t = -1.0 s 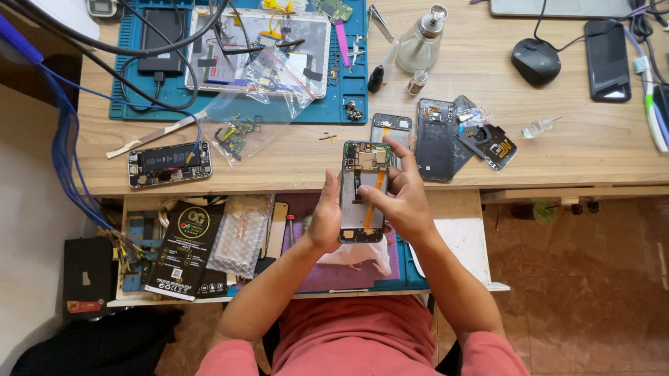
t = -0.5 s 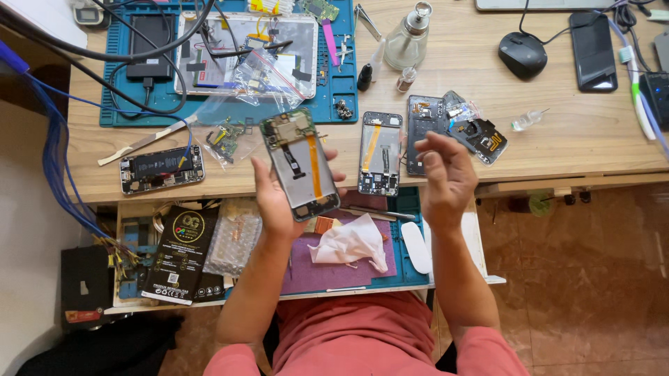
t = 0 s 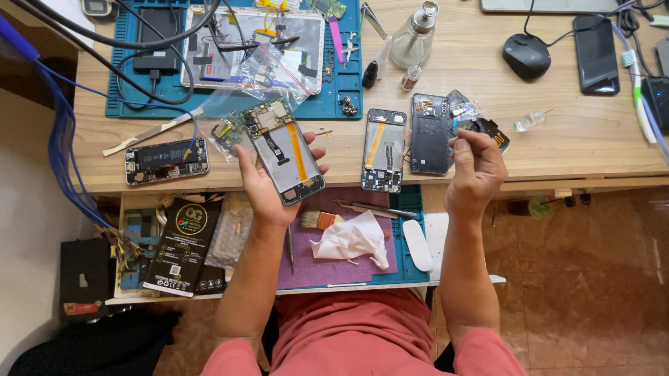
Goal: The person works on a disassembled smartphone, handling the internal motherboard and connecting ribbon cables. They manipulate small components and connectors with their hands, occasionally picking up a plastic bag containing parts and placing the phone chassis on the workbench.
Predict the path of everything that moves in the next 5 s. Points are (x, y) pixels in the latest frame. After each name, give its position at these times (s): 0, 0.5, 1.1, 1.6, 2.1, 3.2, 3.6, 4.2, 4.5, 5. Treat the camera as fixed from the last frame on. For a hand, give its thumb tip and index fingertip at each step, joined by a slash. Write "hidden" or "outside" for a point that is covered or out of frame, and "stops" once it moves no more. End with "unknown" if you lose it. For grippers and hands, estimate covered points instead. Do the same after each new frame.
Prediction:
open phone chassis with green motherboard and orange ribbon cable: (283, 151) (292, 154) (294, 156) (285, 160) (299, 175) (296, 149) (293, 152) (288, 153) stops
dark gray phone back cover: (430, 134) (430, 134) (430, 134) (430, 134) (430, 134) (430, 134) (430, 134) (430, 137) (448, 120) (450, 88)
left hand: (237, 147)/(284, 128) (245, 147)/(292, 129) (247, 148)/(290, 131) (244, 156)/(271, 131) (254, 182)/(276, 152) (257, 146)/(303, 123) (256, 150)/(299, 128) (252, 150)/(294, 128) stops
right hand: (461, 140)/(460, 134) (428, 150)/(424, 142) (422, 152)/(418, 143) (389, 167)/(388, 156) (317, 212)/(325, 148) (483, 161)/(490, 155) (429, 174)/(440, 162) (442, 172)/(440, 173) (468, 146)/(468, 144) (462, 122)/(460, 121)

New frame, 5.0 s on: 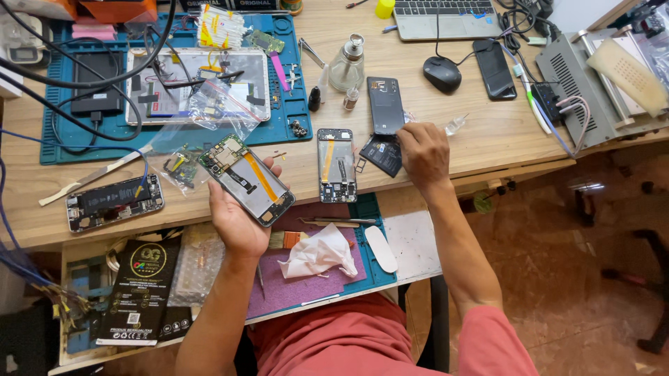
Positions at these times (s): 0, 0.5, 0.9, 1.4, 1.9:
open phone chassis with green motherboard and orange ribbon cable: (247, 180) (256, 182) (256, 184) (258, 185) (269, 187)
flat black phone battery: (382, 156) (373, 163) (378, 169) (387, 168) (346, 181)
left hand: (210, 182)/(249, 156) (216, 181)/(260, 159) (217, 183)/(257, 164) (220, 183)/(260, 165) (231, 183)/(269, 168)
right hand: (401, 133)/(399, 132) (378, 183)/(389, 166) (386, 184)/(396, 168) (393, 181)/(410, 140) (363, 182)/(370, 161)

